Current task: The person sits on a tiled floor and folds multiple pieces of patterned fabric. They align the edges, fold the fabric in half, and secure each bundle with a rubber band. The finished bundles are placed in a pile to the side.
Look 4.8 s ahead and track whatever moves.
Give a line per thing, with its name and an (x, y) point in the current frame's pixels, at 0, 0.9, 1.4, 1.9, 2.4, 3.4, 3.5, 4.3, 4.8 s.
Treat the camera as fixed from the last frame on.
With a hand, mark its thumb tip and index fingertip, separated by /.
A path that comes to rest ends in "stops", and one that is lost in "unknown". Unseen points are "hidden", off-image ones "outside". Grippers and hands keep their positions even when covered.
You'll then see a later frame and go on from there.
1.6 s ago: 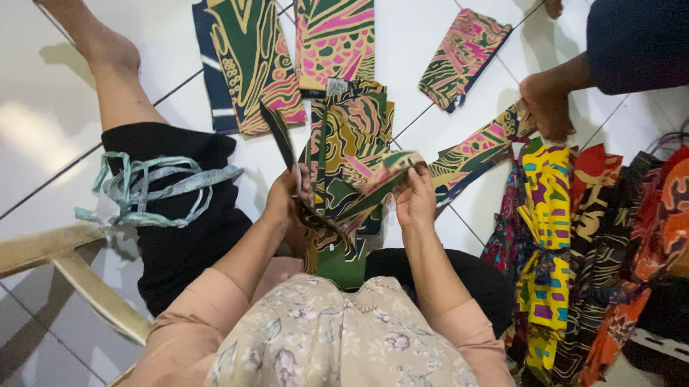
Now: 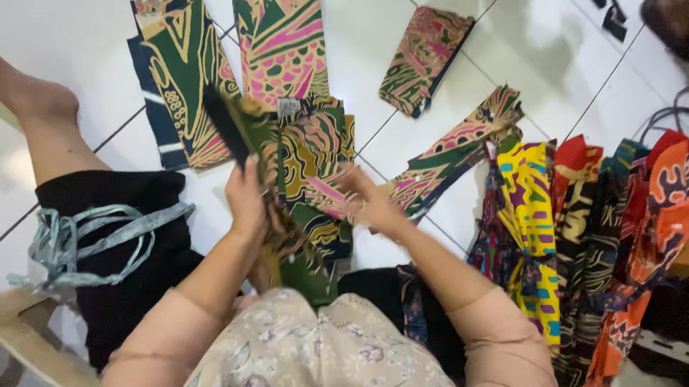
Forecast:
pink and green patterned fabric strip: (332, 197) (325, 220) (319, 244) (319, 244) (319, 244) (418, 153) (438, 148) (406, 326) (406, 326)
green, navy and orange fabric strip: (258, 172) (280, 139) (271, 113) (312, 185) (249, 190) (242, 191) (249, 187) (246, 151) (300, 176)
green and mustard patterned fabric strip: (293, 245) (327, 215) (403, 216) (415, 228) (378, 229) (378, 229) (378, 229) (379, 196) (367, 229)
left hand: (252, 160)/(261, 165) (279, 176)/(292, 193) (279, 167)/(254, 102) (288, 191)/(217, 101) (206, 146)/(213, 132) (212, 146)/(219, 143) (216, 143)/(224, 142) (222, 145)/(233, 141) (297, 184)/(296, 185)
right hand: (351, 201)/(359, 168) (323, 230)/(331, 231) (436, 283)/(437, 284) (444, 289)/(453, 295) (356, 210)/(366, 206) (434, 139)/(438, 131) (432, 149)/(441, 138) (385, 226)/(384, 213) (409, 247)/(401, 231)

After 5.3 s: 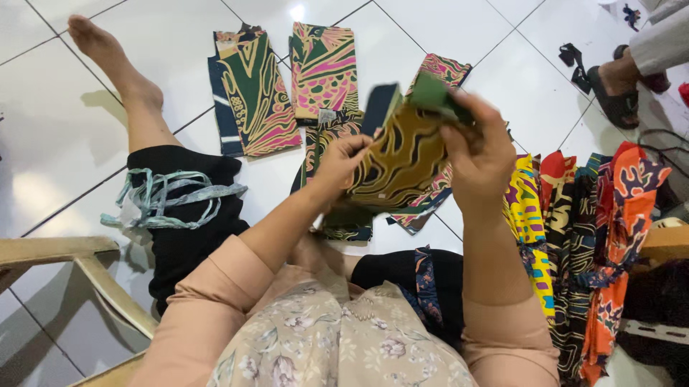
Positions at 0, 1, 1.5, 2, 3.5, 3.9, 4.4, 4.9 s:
green, navy and orange fabric strip: (377, 113) (363, 152) (357, 196) (356, 202) (344, 80) (443, 25) (449, 25) (350, 79)
green and mustard patterned fabric strip: (404, 151) (454, 151) (475, 67) (362, 142) (416, 147) (392, 183) (408, 134) (351, 162)
left hand: (379, 149)/(383, 149) (360, 191)/(354, 193) (355, 184)/(358, 189) (363, 172)/(369, 168) (348, 98)/(332, 46) (396, 78)/outside (413, 92)/outside (355, 131)/(339, 114)
right hand: (441, 136)/(457, 103) (557, 94)/(545, 103) (565, 15)/(565, 7) (381, 192)/(385, 169) (484, 199)/(466, 188) (415, 118)/(409, 110) (423, 119)/(457, 82) (347, 187)/(346, 181)

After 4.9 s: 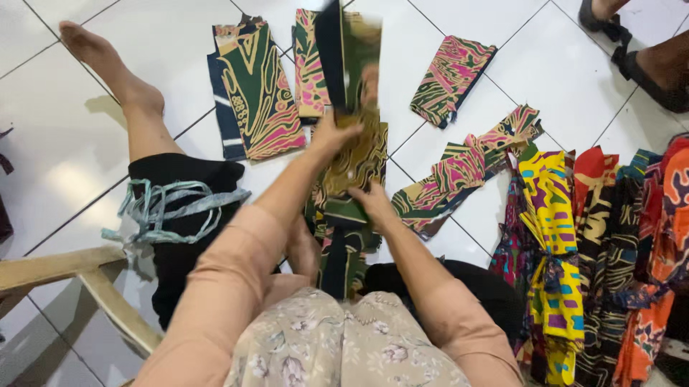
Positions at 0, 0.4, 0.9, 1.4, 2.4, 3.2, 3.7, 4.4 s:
green, navy and orange fabric strip: (353, 75) (344, 107) (339, 108) (343, 116) (323, 114) (341, 114) stops
green and mustard patterned fabric strip: (355, 167) (345, 171) (339, 170) (343, 176) (328, 177) (344, 164) stops
stack of green and gold fabric pieces: (347, 199) (347, 199) (347, 199) (343, 188) (331, 173) (356, 166) stops
navy floral fabric tie: (435, 279) (435, 279) (435, 279) (435, 279) (417, 289) (422, 284) (437, 302) (438, 298)
left hand: (360, 129)/(344, 109) (335, 157)/(319, 127) (325, 164)/(313, 142) (329, 188)/(318, 185) (333, 180)/(324, 171) (396, 221)/(403, 197) (448, 277)/(444, 268) (457, 284)/(450, 270)
right hand: (351, 191)/(351, 183) (342, 211)/(352, 195) (347, 204)/(350, 207) (357, 206)/(369, 193) (422, 255)/(439, 245) (444, 283)/(450, 281) (467, 299)/(467, 296) (468, 305)/(471, 288)

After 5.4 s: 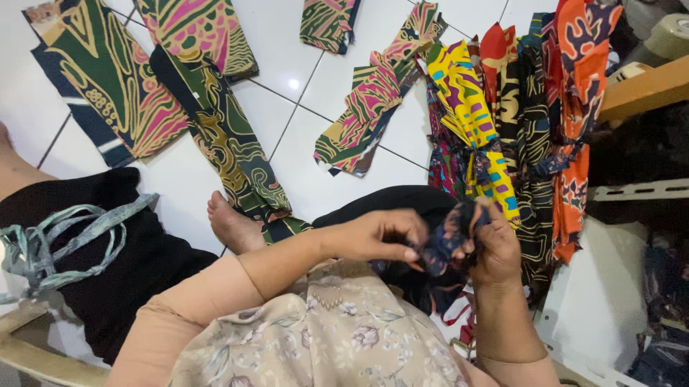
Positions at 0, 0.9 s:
navy floral fabric tie: (450, 242) (417, 249)
left hand: (414, 266)/(414, 262) (378, 237)/(378, 232)
right hand: (483, 221)/(468, 208) (476, 273)/(479, 274)

